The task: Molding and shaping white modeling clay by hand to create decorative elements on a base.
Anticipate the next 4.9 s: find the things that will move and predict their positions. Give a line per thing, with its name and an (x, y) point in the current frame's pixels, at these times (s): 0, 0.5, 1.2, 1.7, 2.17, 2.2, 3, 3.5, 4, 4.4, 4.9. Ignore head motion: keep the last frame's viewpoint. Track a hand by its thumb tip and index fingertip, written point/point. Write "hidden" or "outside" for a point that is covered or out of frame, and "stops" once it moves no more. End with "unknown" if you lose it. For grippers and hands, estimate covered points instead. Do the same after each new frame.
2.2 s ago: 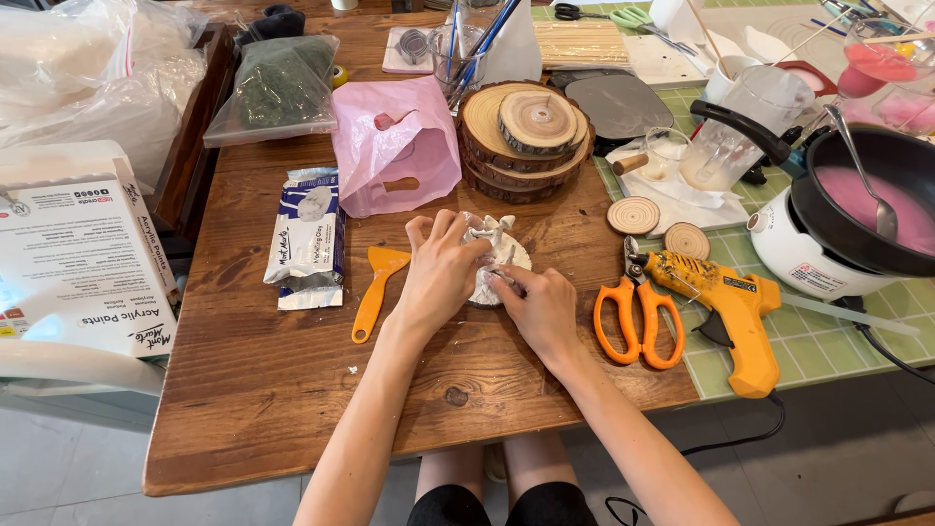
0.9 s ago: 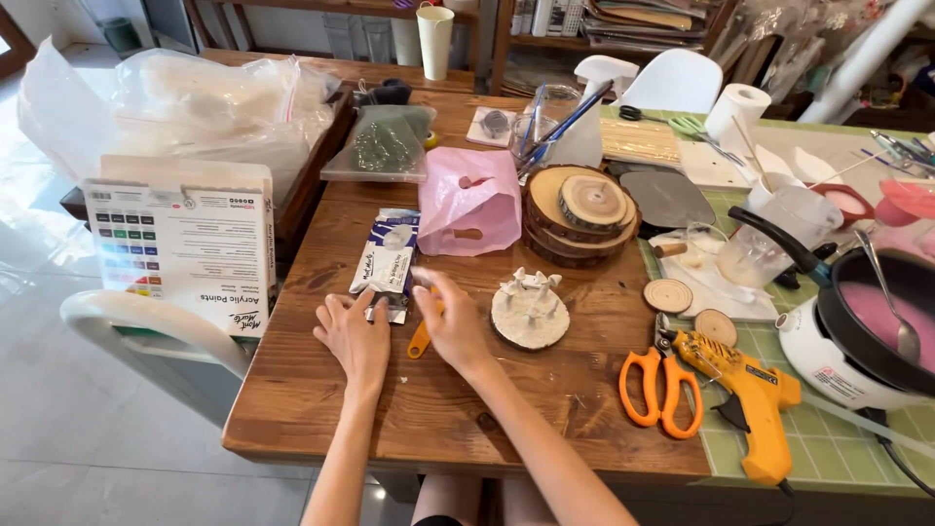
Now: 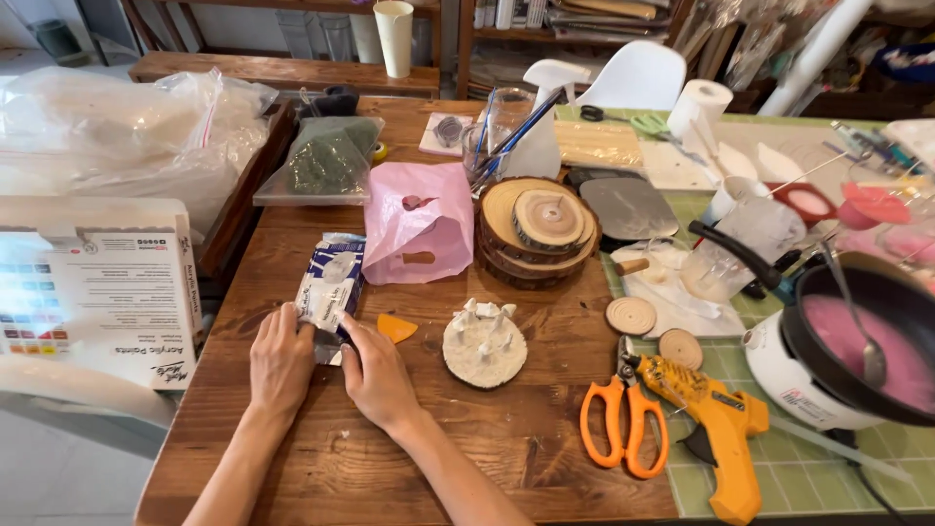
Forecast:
small piece of white clay: hidden hidden (351, 305) (497, 270) (527, 295) (525, 294) (519, 295) (522, 298) (520, 297) (515, 296) (531, 303)
left hand: (303, 336)/(302, 333) (303, 328)/(306, 319) (338, 322)/(357, 316) (503, 283)/(495, 258) (518, 305)/(519, 299) (513, 305)/(516, 300) (507, 307)/(523, 290) (507, 305)/(519, 292) (499, 305)/(510, 296) (508, 304)/(511, 300) (514, 308)/(519, 302)
right hand: (345, 350)/(342, 315) (345, 365)/(342, 304) (360, 344)/(366, 294) (515, 284)/(516, 275) (545, 295)/(535, 270) (543, 296)/(534, 270) (536, 304)/(521, 299) (545, 308)/(523, 310) (532, 301)/(516, 298) (527, 304)/(509, 306) (546, 303)/(533, 308)

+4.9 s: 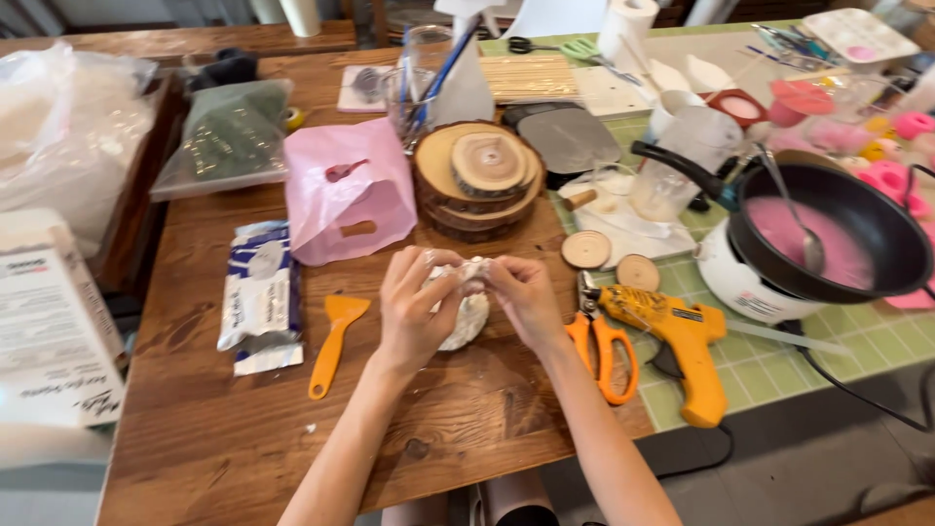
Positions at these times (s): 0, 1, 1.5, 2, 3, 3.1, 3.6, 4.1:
left hand: (455, 281)/(458, 274) (468, 274)/(468, 266) (465, 269)/(460, 257) (462, 271)/(454, 268) (466, 266)/(471, 250) (470, 273)/(477, 258) (463, 273)/(466, 269) (465, 272)/(464, 265)
right hand: (491, 268)/(478, 275) (494, 274)/(482, 253) (490, 276)/(481, 262) (490, 275)/(486, 260) (492, 275)/(488, 263) (489, 277)/(486, 267) (483, 277)/(476, 266) (482, 276)/(476, 266)

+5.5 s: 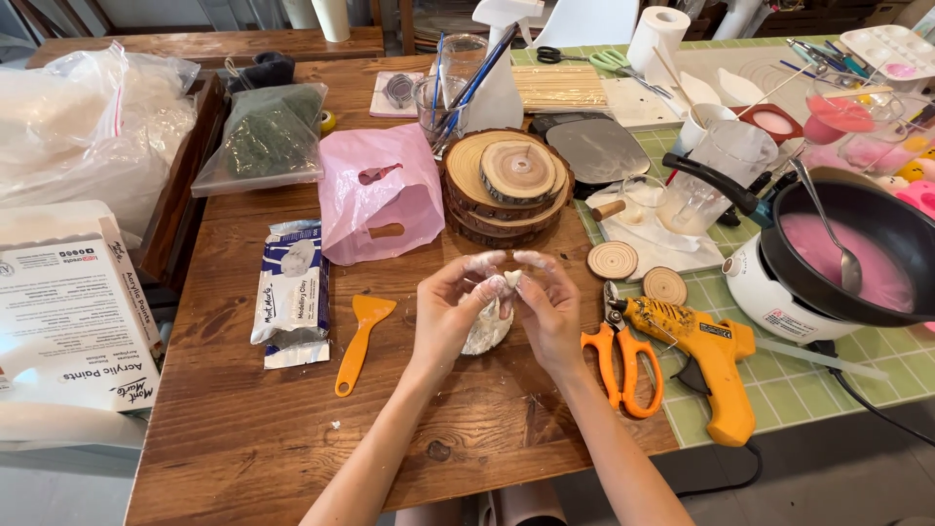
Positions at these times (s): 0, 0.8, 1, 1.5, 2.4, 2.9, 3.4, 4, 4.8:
small piece of white clay: (505, 281) (494, 278) (476, 271) (493, 277) (491, 273) (488, 281) (490, 285) (495, 292) (496, 290)
left hand: (496, 279)/(504, 266) (488, 284)/(490, 273) (480, 274)/(487, 273) (485, 279)/(488, 279) (480, 277)/(475, 270) (482, 288)/(486, 275) (479, 288)/(491, 271) (475, 290)/(493, 272) (486, 290)/(495, 274)
right hand: (523, 281)/(515, 263) (510, 283)/(502, 274) (511, 284)/(505, 264) (504, 288)/(499, 277) (507, 281)/(498, 279) (523, 286)/(514, 278) (511, 301)/(507, 284) (501, 305)/(499, 293) (501, 302)/(499, 293)

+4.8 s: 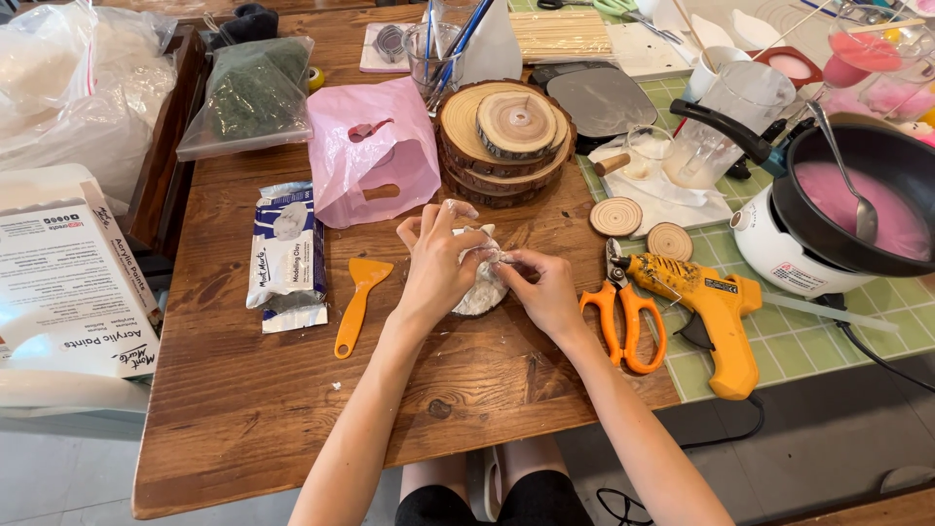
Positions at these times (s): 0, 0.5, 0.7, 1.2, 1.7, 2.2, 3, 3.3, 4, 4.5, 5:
left hand: (482, 256)/(491, 239) (479, 256)/(488, 243) (481, 255)/(487, 246) (475, 256)/(474, 247) (475, 261)/(476, 254) stops

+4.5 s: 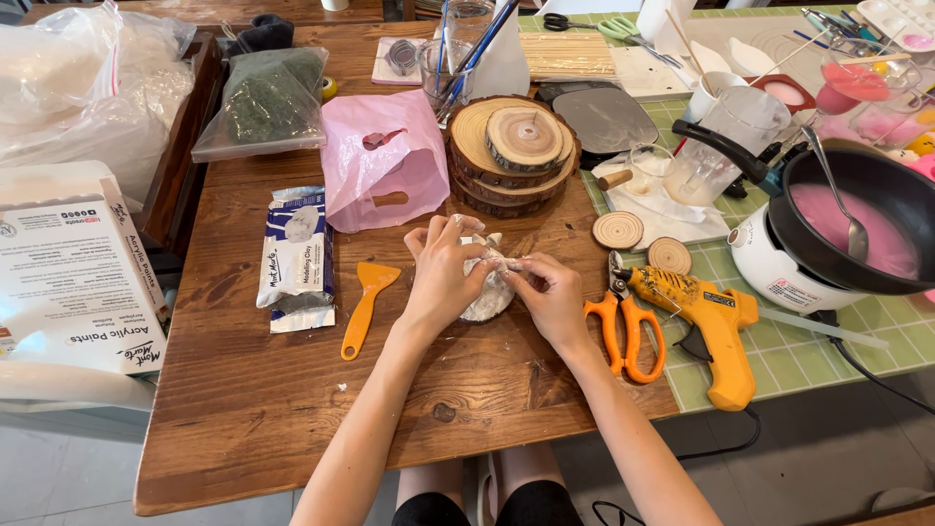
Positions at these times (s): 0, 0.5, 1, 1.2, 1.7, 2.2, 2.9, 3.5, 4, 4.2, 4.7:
left hand: (487, 266)/(490, 257) (488, 266)/(485, 259) (487, 266)/(485, 258) (497, 262)/(490, 251) (498, 261)/(496, 252) (497, 260)/(494, 254) (492, 265)/(489, 258) (475, 240)/(466, 229) (473, 237)/(465, 229) (452, 227)/(447, 226) (458, 233)/(446, 230)
right hand: (505, 276)/(510, 262) (508, 277)/(511, 262) (504, 285)/(513, 265) (505, 283)/(510, 266) (506, 276)/(508, 266) (506, 274)/(508, 265) (510, 274)/(509, 265) (501, 282)/(510, 263) (503, 280)/(510, 263) (526, 243)/(519, 235) (502, 232)/(494, 231)

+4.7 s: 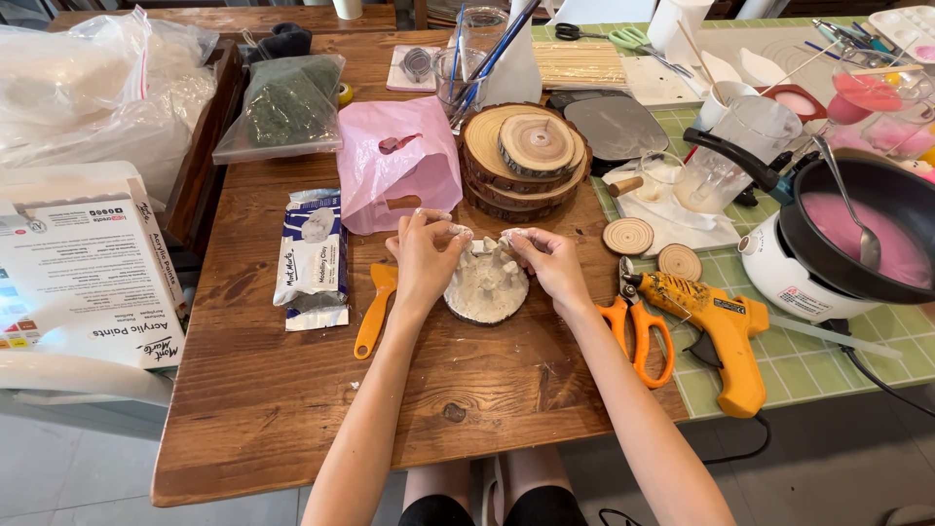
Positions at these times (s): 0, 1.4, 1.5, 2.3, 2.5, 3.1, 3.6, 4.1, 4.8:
left hand: (468, 237)/(456, 234) (463, 262)/(450, 246) (463, 262)/(450, 246) (465, 261)/(449, 247) (472, 255)/(460, 242) (505, 272)/(504, 258) (506, 272)/(503, 258) (426, 226)/(420, 218) (309, 309)/(271, 296)
right hand: (511, 237)/(504, 236) (516, 264)/(514, 260) (515, 264)/(514, 260) (516, 265)/(514, 261) (523, 264)/(516, 256) (511, 285)/(515, 272) (513, 286)/(514, 273) (506, 306)/(521, 273) (503, 322)/(530, 279)

